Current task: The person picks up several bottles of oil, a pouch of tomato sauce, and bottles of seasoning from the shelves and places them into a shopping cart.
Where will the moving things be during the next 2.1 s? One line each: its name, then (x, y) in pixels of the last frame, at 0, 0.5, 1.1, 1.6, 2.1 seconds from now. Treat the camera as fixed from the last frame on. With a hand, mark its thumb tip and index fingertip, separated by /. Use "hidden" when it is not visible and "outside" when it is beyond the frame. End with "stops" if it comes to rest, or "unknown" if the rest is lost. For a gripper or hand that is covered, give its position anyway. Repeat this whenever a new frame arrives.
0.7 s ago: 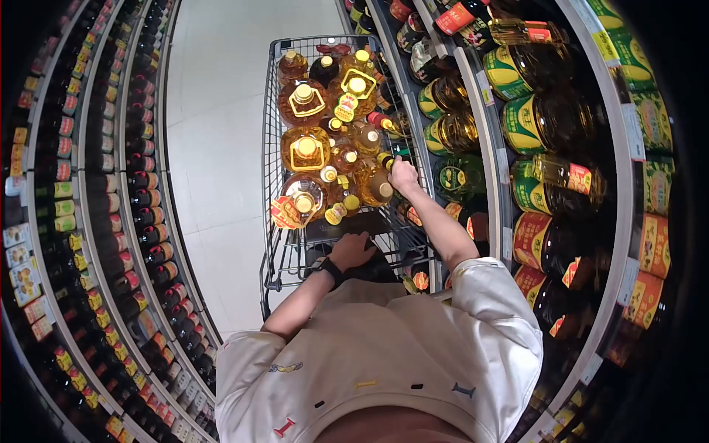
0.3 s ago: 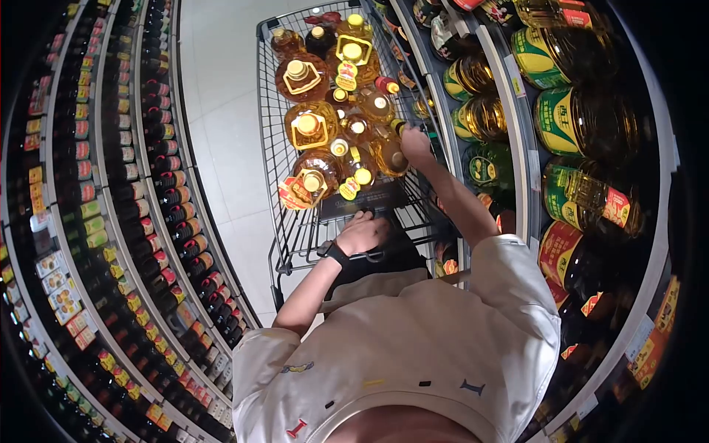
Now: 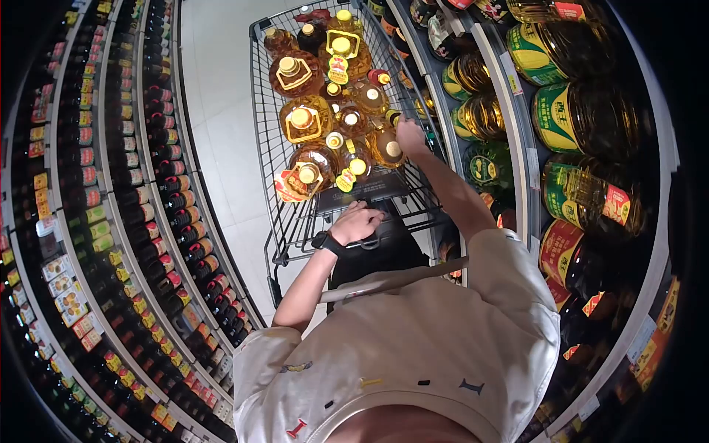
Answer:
small oil bottle with yellow label and gold cap: (395, 119) (400, 150) (471, 412) outside outside
wire shopping cart: (330, 135) (346, 145) stops
left hand: (376, 222)/(379, 217) (370, 194)/(356, 169) (445, 414)/(474, 400) outside outside
right hand: (401, 129)/(404, 119) (419, 159)/(417, 143) (497, 417)/(510, 410) outside outside

